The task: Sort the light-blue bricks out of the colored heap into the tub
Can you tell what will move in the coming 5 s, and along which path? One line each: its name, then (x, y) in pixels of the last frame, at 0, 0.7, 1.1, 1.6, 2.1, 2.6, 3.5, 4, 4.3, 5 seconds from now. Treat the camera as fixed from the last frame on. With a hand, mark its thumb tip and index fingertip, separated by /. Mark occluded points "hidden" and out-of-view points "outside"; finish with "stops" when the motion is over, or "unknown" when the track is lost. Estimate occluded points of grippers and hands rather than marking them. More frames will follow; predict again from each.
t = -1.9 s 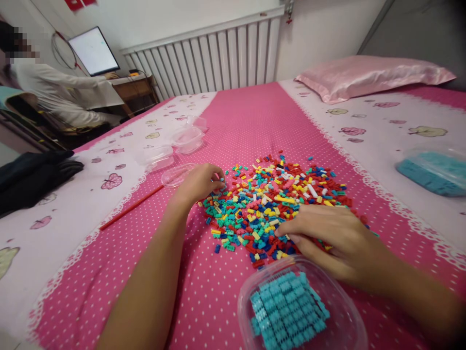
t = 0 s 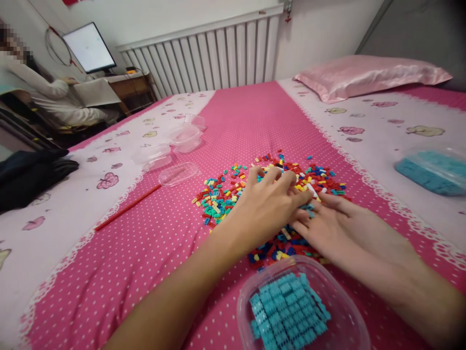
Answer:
handful of light-blue bricks: (309, 212) (308, 214) (307, 215) hidden hidden hidden (338, 216) (347, 220) (335, 216) (314, 208)
left hand: (308, 211)/(313, 196) (220, 189)/(221, 189) (308, 211)/(311, 209) (240, 190)/(248, 187) (240, 193)/(244, 194) (236, 184)/(241, 183) (297, 192)/(296, 172) (241, 185)/(245, 184) (239, 171)/(244, 171) (276, 176)/(279, 171)
right hand: (309, 195)/(303, 185) (316, 186)/(321, 191) (308, 186)/(297, 185) (310, 192)/(317, 196) (307, 192)/(311, 197) (307, 192)/(312, 198) (314, 192)/(319, 195) (314, 188)/(318, 195) (314, 187)/(316, 197) (308, 192)/(302, 191)

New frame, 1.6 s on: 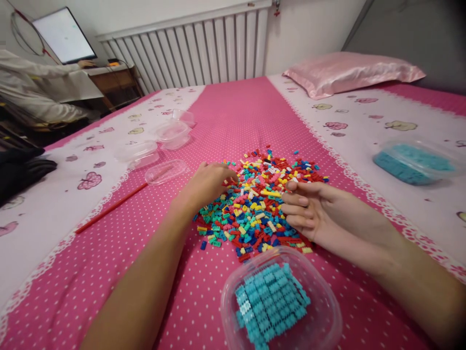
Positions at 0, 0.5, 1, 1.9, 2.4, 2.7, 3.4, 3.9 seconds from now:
handful of light-blue bricks: hidden hidden hidden (318, 208) (324, 212) (314, 208) (297, 202) (294, 201)
left hand: (228, 187)/(237, 184) (228, 190)/(232, 191) (223, 182)/(229, 180) (278, 187)/(279, 168) (229, 183)/(233, 181) (226, 168)/(232, 168) (260, 172)/(263, 167) (251, 178)/(256, 172)
right hand: (292, 186)/(298, 190) (289, 187)/(293, 192) (289, 187)/(293, 193) (297, 187)/(300, 189) (295, 183)/(297, 189) (295, 181)/(296, 191) (291, 187)/(285, 186) (303, 188)/(289, 176)

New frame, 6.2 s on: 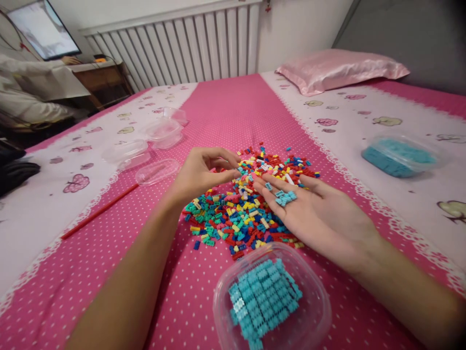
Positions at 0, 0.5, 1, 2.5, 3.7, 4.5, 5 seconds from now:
left hand: (242, 176)/(237, 171) (280, 195)/(282, 195) (282, 196)/(284, 196) (276, 203)/(273, 198) (267, 183)/(256, 191) (263, 185)/(254, 189) (262, 185)/(255, 190)
right hand: (295, 177)/(269, 174) (287, 179)/(277, 175) (281, 180)/(277, 180) (272, 195)/(273, 197) (313, 305)/(287, 312) (314, 306)/(288, 316) (293, 302)/(281, 323)

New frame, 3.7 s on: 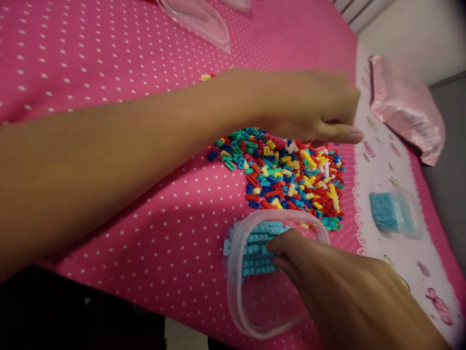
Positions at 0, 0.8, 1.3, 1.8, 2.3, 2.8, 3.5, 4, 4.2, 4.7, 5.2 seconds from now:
clear plastic tub with rows of light-blue bricks: (271, 270) (271, 270) (271, 270) (271, 270) (271, 270) (271, 270) (271, 270) (271, 270) (271, 257) (263, 260) (265, 260)
small light-blue brick: hidden hidden hidden hidden (357, 166) (351, 166) (338, 174) (293, 249) (297, 244) hidden hidden
left hand: (356, 142)/(308, 146) (329, 144)/(303, 143) (328, 144)/(304, 145) (328, 148)/(302, 145) (375, 148)/(364, 147) (355, 166)/(352, 164) (336, 172)/(334, 172) (332, 209)/(307, 209) (310, 210)/(304, 219) (304, 218)/(284, 203) (300, 206)/(290, 210)
right hand: (302, 269)/(276, 263) (302, 270)/(274, 266) (296, 261)/(274, 271) (393, 187)/(415, 236) (348, 167)/(363, 176) (356, 157)/(349, 174) (335, 177)/(342, 174) (329, 261)/(310, 247) (326, 251)/(312, 225) (318, 252)/(308, 252) (315, 252)/(301, 254)

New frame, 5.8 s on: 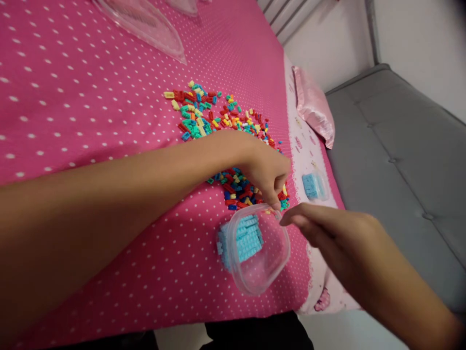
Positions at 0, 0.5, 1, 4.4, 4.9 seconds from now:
clear plastic tub with rows of light-blue bricks: (254, 248) (262, 250) (273, 241) hidden hidden
left hand: (274, 207)/(260, 204) (255, 202)/(235, 197) (312, 205)/(300, 193) unknown
right hand: (292, 219)/(285, 231) (316, 208)/(321, 201) (319, 201)/(309, 207) unknown

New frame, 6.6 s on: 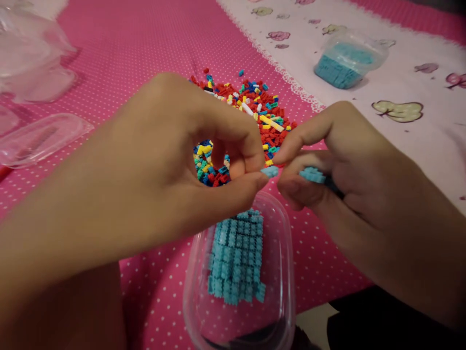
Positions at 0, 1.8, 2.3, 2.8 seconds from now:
clear plastic tub with rows of light-blue bricks: (240, 270) hidden (251, 286) (239, 283)
handful of light-blue bricks: (313, 175) hidden hidden (279, 190)
right hand: (283, 168)/(277, 168) (253, 240)/(252, 245) (253, 240)/(256, 269) (244, 201)/(278, 204)

